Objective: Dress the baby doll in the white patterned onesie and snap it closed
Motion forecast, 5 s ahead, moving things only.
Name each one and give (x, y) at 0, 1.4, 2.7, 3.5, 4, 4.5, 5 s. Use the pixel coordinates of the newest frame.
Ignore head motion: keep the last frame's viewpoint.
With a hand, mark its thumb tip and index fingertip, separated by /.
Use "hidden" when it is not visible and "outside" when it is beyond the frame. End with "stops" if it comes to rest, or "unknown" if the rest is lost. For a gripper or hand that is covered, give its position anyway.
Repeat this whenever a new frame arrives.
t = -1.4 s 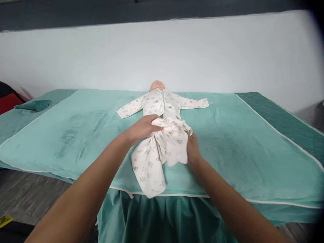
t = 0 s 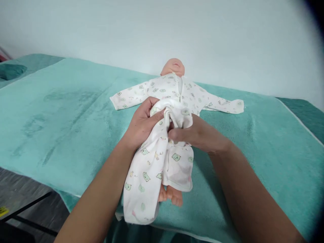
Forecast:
white patterned baby pants: (159, 157) (166, 157) (162, 196) (160, 168) (162, 155) (164, 156) (165, 154)
white patterned long-sleeved baby top: (177, 92) (177, 92) (177, 92) (177, 92) (177, 92) (177, 92) (178, 99)
baby doll: (174, 111) (173, 116) (175, 124) (173, 124) (172, 120) (172, 121) (169, 120)
left hand: (169, 110)/(161, 110) (159, 125)/(161, 124) (145, 203)/(142, 183) (136, 120)/(139, 122) (141, 113)/(142, 118) (137, 134)/(136, 148) (168, 118)/(167, 99)
right hand: (167, 130)/(164, 129) (169, 148)/(159, 134) (165, 169)/(172, 172) (161, 159)/(159, 151) (166, 133)/(168, 135) (167, 133)/(163, 130) (188, 115)/(193, 114)

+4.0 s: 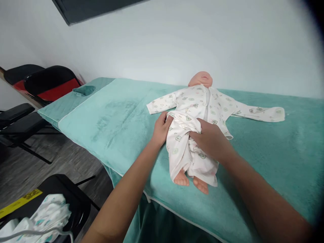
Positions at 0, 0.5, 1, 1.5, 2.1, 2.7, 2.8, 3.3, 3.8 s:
white patterned baby pants: (189, 148) (192, 149) (192, 148) (192, 148) (191, 151) (192, 147) (194, 145) (197, 139) (189, 143)
baby doll: (198, 122) (198, 122) (197, 120) (197, 120) (197, 120) (197, 120) (197, 120) (197, 115) (193, 118)
left hand: (173, 115)/(173, 119) (171, 130)/(169, 140) (196, 119)/(195, 104) (164, 103)/(163, 102) (177, 128)/(179, 128) (177, 121)/(175, 122) (178, 112)/(175, 114) (179, 108)/(176, 112) unknown
right hand: (193, 132)/(195, 133) (194, 131)/(191, 129) (214, 116)/(219, 116) (240, 109)/(241, 117) (214, 142)/(215, 142) (220, 135)/(225, 137) (221, 124)/(227, 128) (214, 114)/(218, 117) (212, 125)/(215, 124)

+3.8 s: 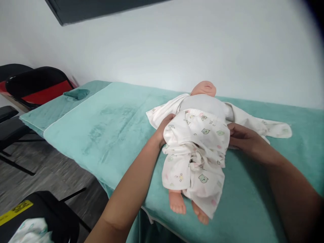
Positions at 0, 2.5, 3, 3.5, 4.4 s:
white patterned baby pants: (195, 157) (202, 153) (195, 153) (192, 154) (195, 153)
right hand: (222, 138)/(224, 136) (215, 122)/(212, 120) (211, 127)/(207, 127) (220, 127)/(215, 127) (219, 117)/(223, 119)

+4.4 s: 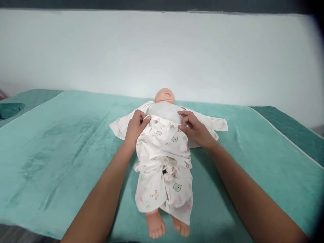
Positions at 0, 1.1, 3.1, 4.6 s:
white patterned baby pants: (164, 165) (165, 158) (172, 157) (167, 163)
left hand: (150, 117)/(145, 120) (151, 108)/(149, 109) (156, 130)/(156, 120) (152, 124)/(156, 125)
right hand: (179, 126)/(183, 127) (178, 110)/(180, 109) (182, 121)/(182, 123) (179, 132)/(176, 128)

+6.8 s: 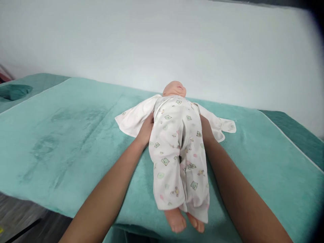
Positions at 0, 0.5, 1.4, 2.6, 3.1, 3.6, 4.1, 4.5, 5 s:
white patterned baby pants: (179, 154) (174, 145) (174, 146) (176, 151) (171, 187) stops
white patterned long-sleeved baby top: (175, 116) (175, 116) (175, 116) (175, 116) (175, 116) (175, 116) (172, 124) (173, 124) (174, 127)
baby doll: (177, 128) (175, 130) (177, 147) stops
right hand: (188, 120)/(187, 117) (183, 147)/(180, 142) (173, 206)/(170, 201) outside (202, 169)/(197, 165) (198, 157)/(193, 157) (220, 144)/(227, 142) (216, 139)/(214, 137) (210, 169)/(203, 170)

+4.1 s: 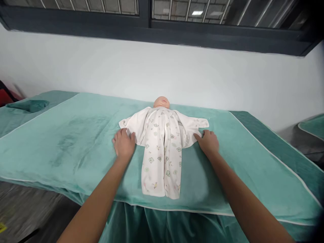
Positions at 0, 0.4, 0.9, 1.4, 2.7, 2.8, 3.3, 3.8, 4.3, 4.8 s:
white patterned long-sleeved baby top: (162, 124) (162, 123) (162, 123) (162, 125) (162, 126) (162, 126) (162, 129) (161, 130) stops
left hand: (131, 133)/(126, 129) (129, 133)/(125, 127) (135, 124)/(134, 120) (155, 135)/(157, 134) (114, 131)/(116, 121) (115, 132)/(117, 123) (141, 115)/(144, 113) (161, 107)/(159, 111) (161, 105)/(161, 107) (161, 106)/(160, 108)
right hand: (196, 134)/(201, 133) (182, 124)/(183, 124) (181, 143)/(176, 143) (175, 123)/(176, 125) (180, 144)/(177, 140) (180, 143)/(177, 141) (170, 111)/(172, 114) (164, 105)/(165, 109) (163, 104)/(162, 107) (163, 105)/(161, 108)

